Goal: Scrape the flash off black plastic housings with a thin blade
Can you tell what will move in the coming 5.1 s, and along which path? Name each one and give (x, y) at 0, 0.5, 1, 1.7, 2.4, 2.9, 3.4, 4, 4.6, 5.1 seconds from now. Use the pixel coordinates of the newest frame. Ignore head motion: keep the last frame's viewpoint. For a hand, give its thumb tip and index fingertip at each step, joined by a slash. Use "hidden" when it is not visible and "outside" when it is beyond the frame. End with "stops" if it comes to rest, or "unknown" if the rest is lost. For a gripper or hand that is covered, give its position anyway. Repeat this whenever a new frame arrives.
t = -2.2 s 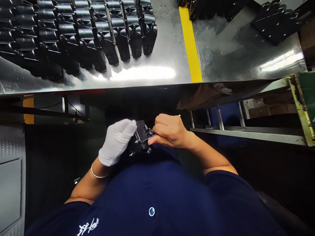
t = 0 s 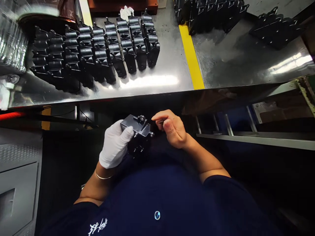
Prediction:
black plastic housing: (137, 134) (142, 140) (143, 141) (139, 143) (140, 142) (141, 142) (139, 128) (138, 133) (137, 137) (141, 139)
thin metal blade: (161, 122) (158, 130) (157, 136) (152, 131) (151, 129) (157, 140) (170, 122) (165, 127) (152, 132) (167, 136)
left hand: (135, 127)/(135, 126) (142, 132)/(140, 137) (145, 134)/(141, 139) (141, 128)/(141, 134) (138, 126)/(140, 132) (139, 131)/(139, 134) (144, 134)/(143, 129) unknown
right hand: (162, 125)/(151, 122) (150, 140)/(162, 131) (152, 142)/(161, 135) (156, 130)/(157, 133) (153, 129)/(155, 130) (160, 139)/(160, 145) (157, 123)/(155, 123) (158, 142)/(158, 129) (154, 133)/(160, 136) (165, 146)/(165, 146)

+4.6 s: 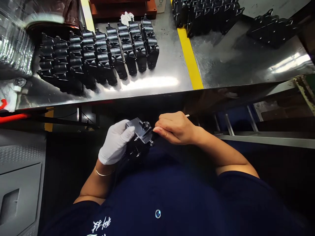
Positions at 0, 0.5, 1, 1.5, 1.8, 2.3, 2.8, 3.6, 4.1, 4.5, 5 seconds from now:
black plastic housing: (139, 136) (142, 137) (144, 137) (140, 115) (136, 112) (137, 117) (150, 125) (144, 133) (142, 136) (144, 138) (145, 131)
thin metal blade: (153, 130) (167, 133) (159, 133) (167, 111) (169, 108) (168, 115) (182, 112) (173, 112) (152, 126) (152, 132) (171, 124)
left hand: (133, 126)/(135, 132) (139, 131)/(138, 135) (143, 130)/(140, 135) (139, 119)/(141, 115) (141, 121)/(141, 113) (141, 123)/(141, 114) (150, 131)/(152, 127) (137, 128)/(141, 126) (130, 120)/(137, 123) (135, 123)/(140, 128) (141, 129)/(140, 129)
right hand: (155, 131)/(161, 134) (165, 142)/(165, 144) (157, 159)/(170, 143) (155, 114)/(156, 115) (156, 106)/(152, 108) (156, 113)/(157, 120) (168, 116)/(164, 112) (158, 110)/(160, 116) (161, 120)/(159, 128) (158, 127)/(161, 134) (157, 126)/(156, 128)

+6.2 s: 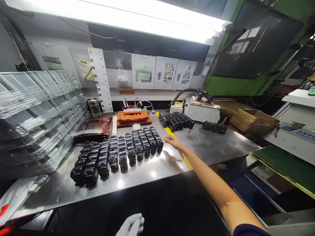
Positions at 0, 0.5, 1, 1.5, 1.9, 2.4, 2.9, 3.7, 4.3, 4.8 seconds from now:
black plastic housing: (163, 119) (168, 132) (175, 148) (160, 198) (155, 210) (155, 208) (155, 206) (152, 200) stops
thin metal blade: hidden hidden hidden hidden (173, 178) (173, 174) (174, 173) (175, 179) (176, 183) (178, 187)

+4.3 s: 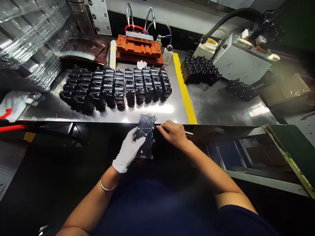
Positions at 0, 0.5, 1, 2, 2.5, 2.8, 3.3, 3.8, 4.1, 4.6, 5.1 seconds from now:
black plastic housing: (145, 136) (145, 137) (145, 156) (127, 136) (127, 150) (128, 144) (131, 133) (106, 140) (55, 158) (102, 136) (116, 143)
thin metal blade: (174, 130) (174, 134) (178, 149) (161, 167) (144, 157) (150, 140) (164, 145) (147, 143) (155, 141) (151, 149) (158, 138)
left hand: (145, 137)/(139, 127) (145, 137)/(139, 127) (144, 156)/(148, 141) (135, 145)/(134, 143) (129, 143)/(129, 135) unknown
right hand: (158, 127)/(160, 130) (158, 129)/(160, 133) (158, 136)/(159, 136) (158, 155)/(154, 152) (141, 157)/(138, 156) (151, 143)/(148, 143) (146, 146)/(149, 136) (147, 146)/(142, 146) (154, 142)/(149, 143) (151, 151)/(146, 148) (155, 142)/(151, 140)

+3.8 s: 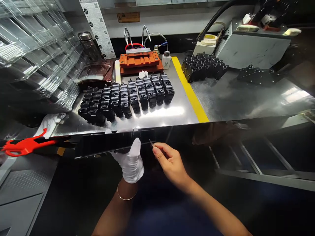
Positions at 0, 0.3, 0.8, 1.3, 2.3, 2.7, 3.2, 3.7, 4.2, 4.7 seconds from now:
black plastic housing: (113, 144) (71, 159) (109, 141) (123, 147) (148, 171) (143, 182) (152, 174) (152, 171) (155, 155) (157, 158)
thin metal blade: (153, 145) (163, 144) (158, 151) (165, 139) (174, 128) (172, 147) (168, 131) (182, 145) (186, 147) (184, 149)
left hand: (138, 136)/(120, 128) (117, 142)/(92, 131) (125, 141)/(112, 133) (131, 148)/(125, 136) (149, 171)/(155, 156) (145, 177)/(157, 163) (151, 171)/(160, 161) (155, 166)/(159, 155) (156, 166)/(144, 144) (158, 170)/(150, 147)
right hand: (153, 148)/(150, 149) (162, 145)/(158, 146) (158, 153)/(153, 150) (162, 143)/(158, 142) (169, 130)/(166, 129) (174, 150)/(169, 148) (168, 134)/(163, 136) (166, 142)/(170, 150) (169, 156)/(183, 154) (169, 163)/(182, 156)

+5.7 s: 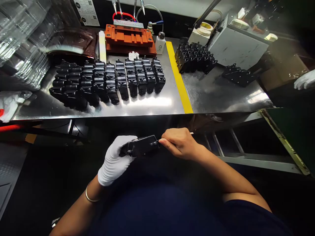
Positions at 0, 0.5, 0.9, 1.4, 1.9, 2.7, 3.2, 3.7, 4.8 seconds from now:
black plastic housing: (141, 147) (141, 153) (146, 154) (146, 154) (144, 154) (130, 128) (135, 135) (136, 137) (136, 139)
thin metal blade: (172, 138) (156, 154) (162, 149) (163, 150) (162, 147) (154, 132) (155, 129) (157, 130) (160, 148)
left hand: (136, 151)/(134, 139) (136, 156)/(143, 150) (141, 156)/(142, 142) (143, 154)/(146, 145) (143, 151)/(146, 142) (134, 130)/(133, 122) (135, 135)/(138, 129) (135, 137)/(139, 131) (139, 144)/(142, 130)
right hand: (160, 140)/(166, 145) (162, 154)/(174, 155) (157, 171)/(165, 150) (155, 171)/(167, 151) (156, 163)/(170, 148) (154, 129)/(150, 129) (155, 131)/(151, 130) (159, 131)/(159, 133) (155, 163)/(164, 154)

